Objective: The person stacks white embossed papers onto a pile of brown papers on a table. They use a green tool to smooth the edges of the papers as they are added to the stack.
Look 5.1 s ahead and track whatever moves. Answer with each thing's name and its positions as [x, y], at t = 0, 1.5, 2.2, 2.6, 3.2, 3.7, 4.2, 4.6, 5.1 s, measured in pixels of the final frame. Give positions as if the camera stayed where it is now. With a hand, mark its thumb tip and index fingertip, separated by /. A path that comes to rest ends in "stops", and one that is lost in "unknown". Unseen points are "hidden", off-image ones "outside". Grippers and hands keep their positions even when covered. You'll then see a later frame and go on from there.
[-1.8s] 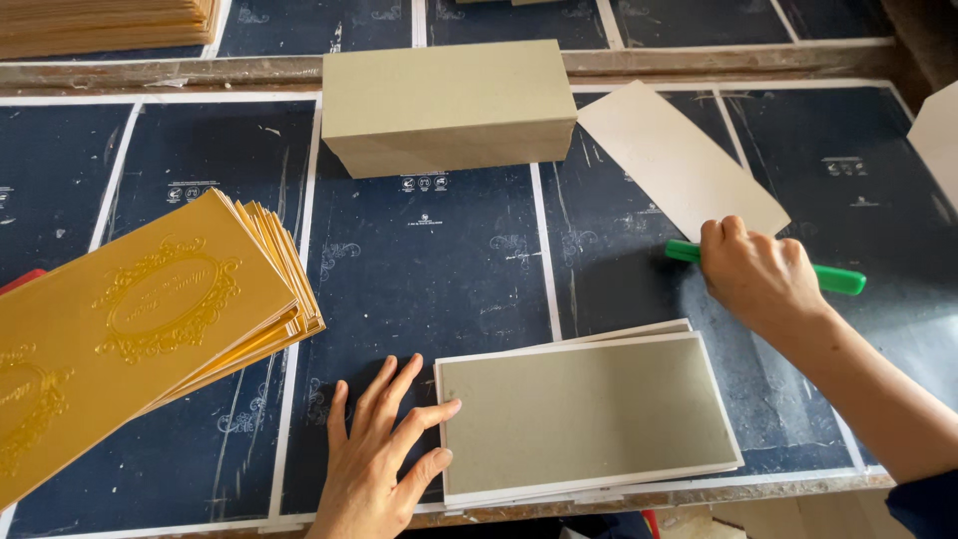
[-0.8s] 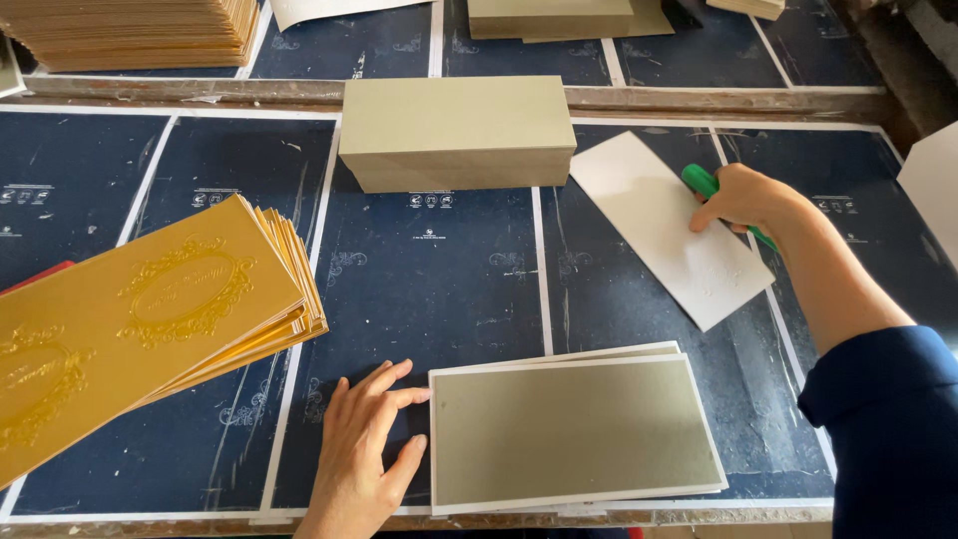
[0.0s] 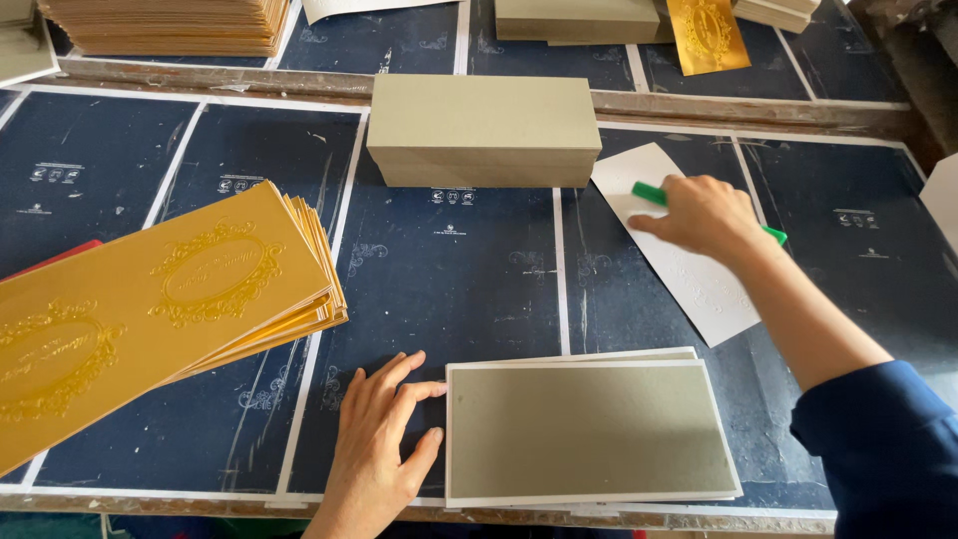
green smoothing tool: [708, 214] [816, 316] [849, 435] [778, 445] [680, 207] [620, 103] [642, 157] [778, 438] [780, 439]
white embossed paper sheet: [681, 247] [720, 232] [656, 349] [586, 418] [570, 427] [570, 427] [570, 427] [570, 427] hidden
grey-brown cardboard sheet: [484, 112] [484, 112] [484, 112] [484, 112] [484, 112] [491, 112] [485, 112] [567, 348] [580, 415]
left hand: [430, 430]/[444, 395] [643, 140]/[632, 125] [512, 345]/[523, 338] [431, 430]/[436, 390] [409, 400]/[424, 378] [410, 401]/[427, 384] [399, 389]/[415, 370] [426, 397]/[416, 337] [452, 454]/[445, 398]
right hand: [631, 222]/[672, 210] [784, 318]/[810, 324] [802, 386]/[770, 362] [736, 442]/[721, 424] [620, 218]/[630, 167] [579, 137]/[600, 125] [605, 161]/[605, 156] [706, 418]/[724, 391] [732, 448]/[729, 431]

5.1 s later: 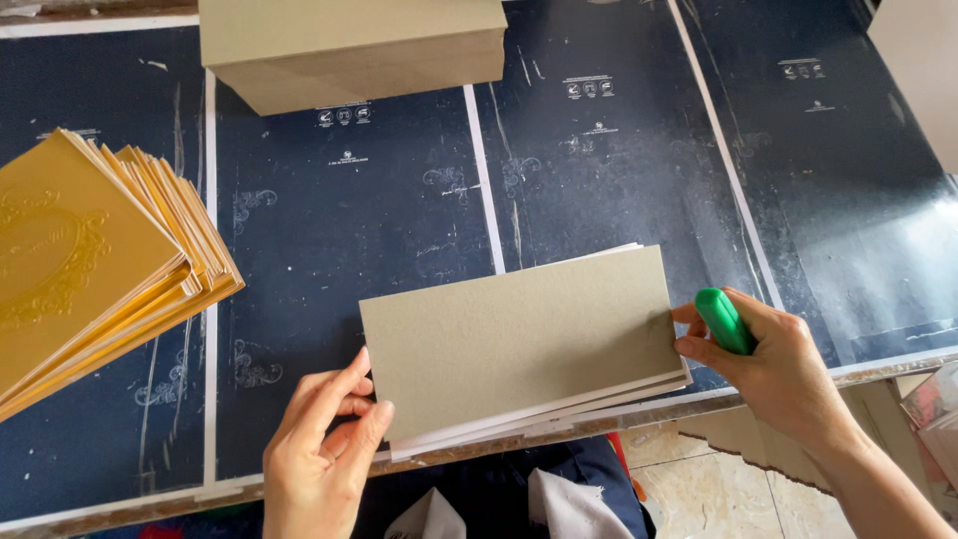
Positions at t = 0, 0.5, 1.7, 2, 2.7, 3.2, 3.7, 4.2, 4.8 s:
green smoothing tool: [728, 325] [729, 321] [706, 327] [703, 324] [596, 306] [598, 287] [629, 99] [655, 2] [525, 454]
white embossed paper sheet: outside outside outside outside outside outside outside outside [505, 360]
left hand: [386, 412]/[368, 355] [382, 400]/[382, 354] [385, 401]/[386, 354] [389, 407]/[382, 349] [391, 407]/[396, 351] [394, 405]/[375, 331] [391, 406]/[363, 328] [395, 410]/[360, 332] [355, 397]/[354, 336]
right hand: [681, 342]/[678, 326] [691, 339]/[687, 319] [672, 341]/[673, 337] [675, 344]/[685, 323] [579, 322]/[570, 275] [574, 296]/[579, 247] [632, 118]/[627, 82] [606, 24]/outside [494, 429]/[493, 447]

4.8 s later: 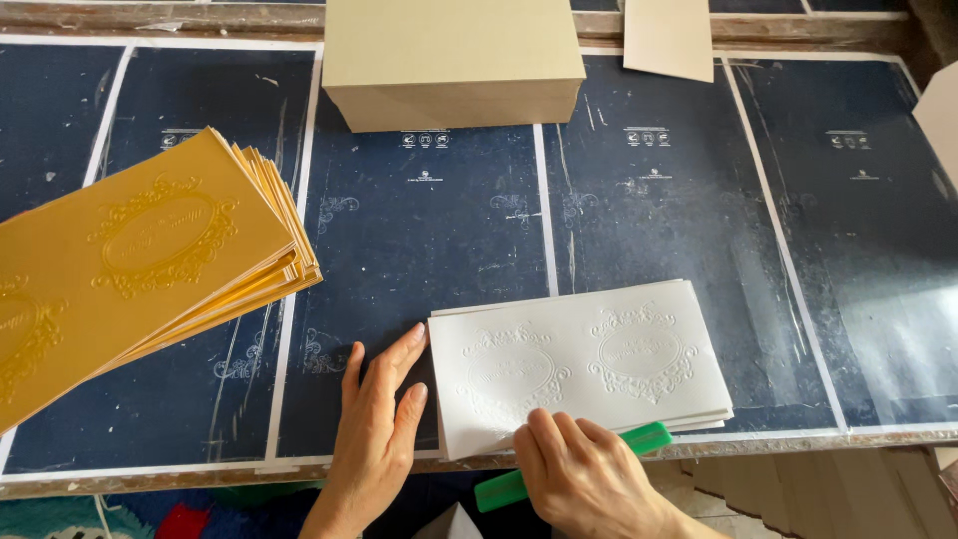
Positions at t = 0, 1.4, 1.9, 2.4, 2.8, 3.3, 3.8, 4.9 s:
green smoothing tool: [573, 466] [766, 298] [792, 369] [760, 371] [770, 370] [756, 376] [740, 368] [572, 353]
grey-brown cardboard sheet: [452, 36] [511, 216] [572, 360] [578, 367] [579, 367] [574, 369] stops
left hand: [420, 390]/[425, 334] [310, 324]/[361, 280] [457, 385]/[418, 348] [441, 394]/[443, 344] [440, 391]/[445, 347] [438, 396]/[443, 349] [436, 395]/[441, 346] [442, 400]/[431, 332]
right hand: [546, 437]/[542, 455] [686, 267]/[693, 266] [732, 382]/[740, 379] [723, 387]/[720, 371] [731, 383]/[723, 364] [720, 389]/[719, 374] [713, 381]/[716, 382] [566, 359]/[561, 308]

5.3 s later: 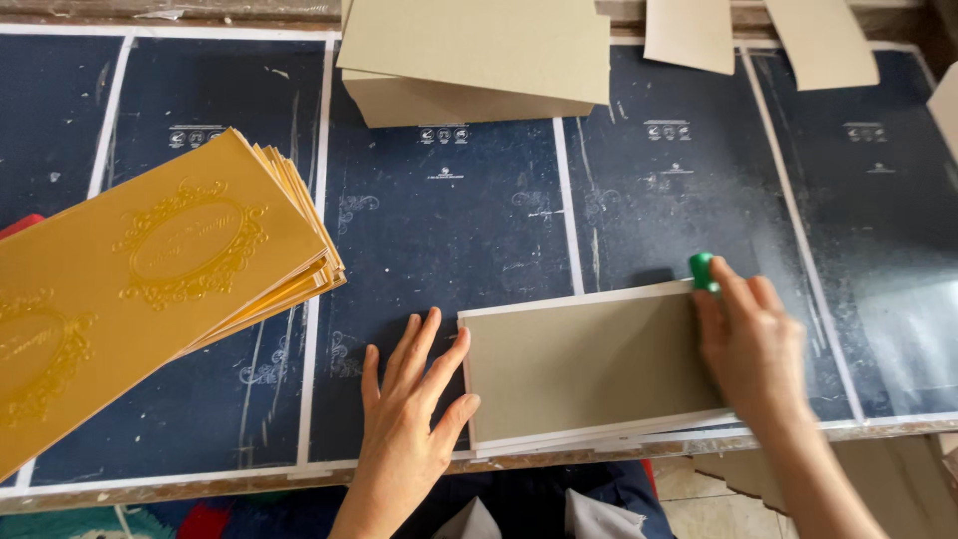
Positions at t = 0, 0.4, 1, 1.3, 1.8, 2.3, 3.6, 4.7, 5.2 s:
green smoothing tool: [716, 311] [643, 336] [709, 57] [703, 42] [806, 352] [783, 446] [781, 217] [795, 354] [799, 354]
white embossed paper sheet: [689, 30] [689, 30] [689, 30] outside [596, 217] [601, 368] [603, 364] hidden hidden
grey-brown cardboard sheet: [472, 42] [472, 42] [472, 42] [472, 42] [472, 42] [472, 42] [516, 153] [622, 366] [609, 381]
left hand: [471, 398]/[468, 335] [468, 404]/[465, 338] [472, 403]/[472, 349] [472, 388]/[475, 353] [467, 404]/[453, 342] [446, 388]/[443, 332] [376, 362]/[390, 308] [474, 407]/[472, 363] [477, 406]/[483, 367]
right hand: [689, 298]/[693, 263] [638, 340]/[633, 294] [634, 45]/[697, 23] [684, 37]/[684, 28] [708, 361]/[734, 328] [721, 447]/[710, 413] [691, 192]/[701, 191] [750, 374]/[745, 357] [752, 370]/[747, 350]

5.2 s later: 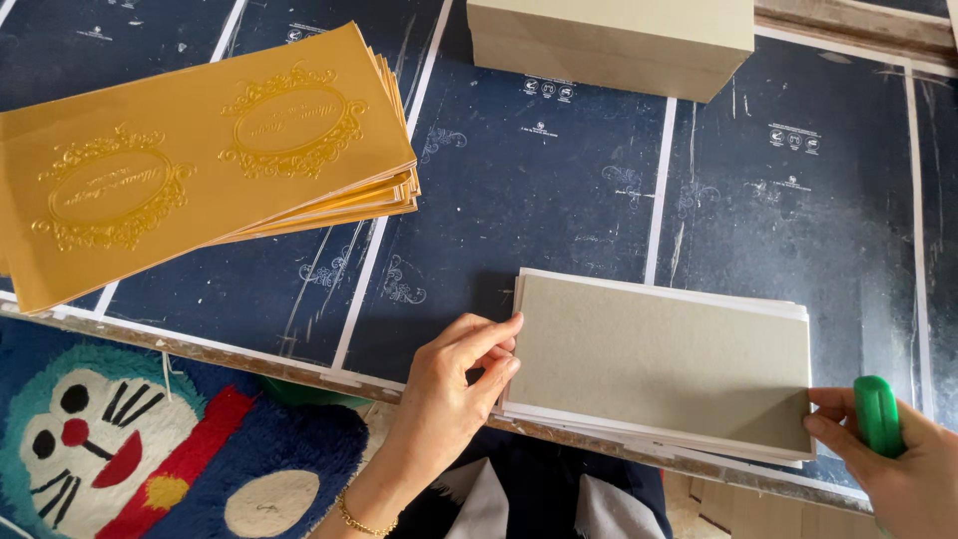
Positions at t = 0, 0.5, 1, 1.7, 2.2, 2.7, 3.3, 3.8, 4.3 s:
green smoothing tool: [879, 418] [837, 410] [834, 405] [745, 353] [593, 332] [625, 332] [665, 332] [605, 337] [601, 348]
grey-brown cardboard sheet: [660, 364] [646, 344] [644, 341] [656, 359] stops
right hand: [815, 419]/[815, 398] [805, 417]/[804, 401] [803, 412]/[791, 399] [728, 362]/[745, 314] [602, 340]/[608, 297] unknown

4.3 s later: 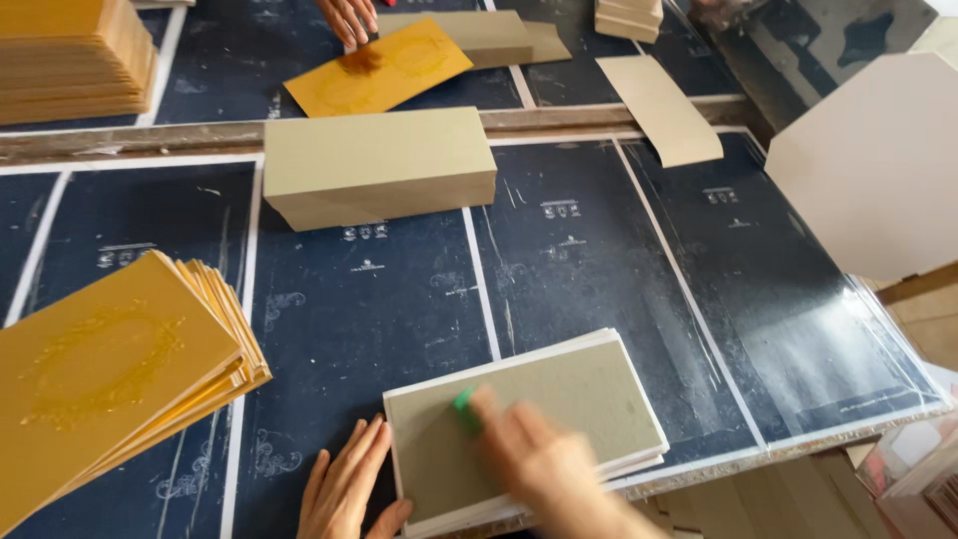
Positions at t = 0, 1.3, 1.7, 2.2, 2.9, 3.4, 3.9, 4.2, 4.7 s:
green smoothing tool: [482, 424] [733, 189] [696, 464] [680, 401] [492, 131] [604, 194] [707, 369] [682, 391] [674, 391]
white embossed paper sheet: [659, 108] [621, 107] [503, 420] [513, 419] [513, 419] [513, 419] [513, 419] hidden hidden
grey-brown cardboard sheet: [379, 150] [379, 150] [379, 150] [379, 150] [379, 143] [417, 176] [510, 376] [517, 413] [518, 415]
left hand: [407, 494]/[386, 425] [416, 487]/[380, 424] [370, 470]/[360, 408] [389, 472]/[374, 409] [392, 472]/[379, 414] [342, 460]/[338, 399] [377, 459]/[352, 393] [393, 485]/[371, 428] [390, 480]/[389, 433]
right hand: [502, 437]/[486, 389] [686, 192]/[705, 175] [629, 501]/[631, 444] [648, 408]/[637, 384] [477, 169]/[493, 144] [561, 195]/[556, 195] [663, 399]/[662, 383] [653, 415]/[664, 419] [651, 416]/[666, 420]

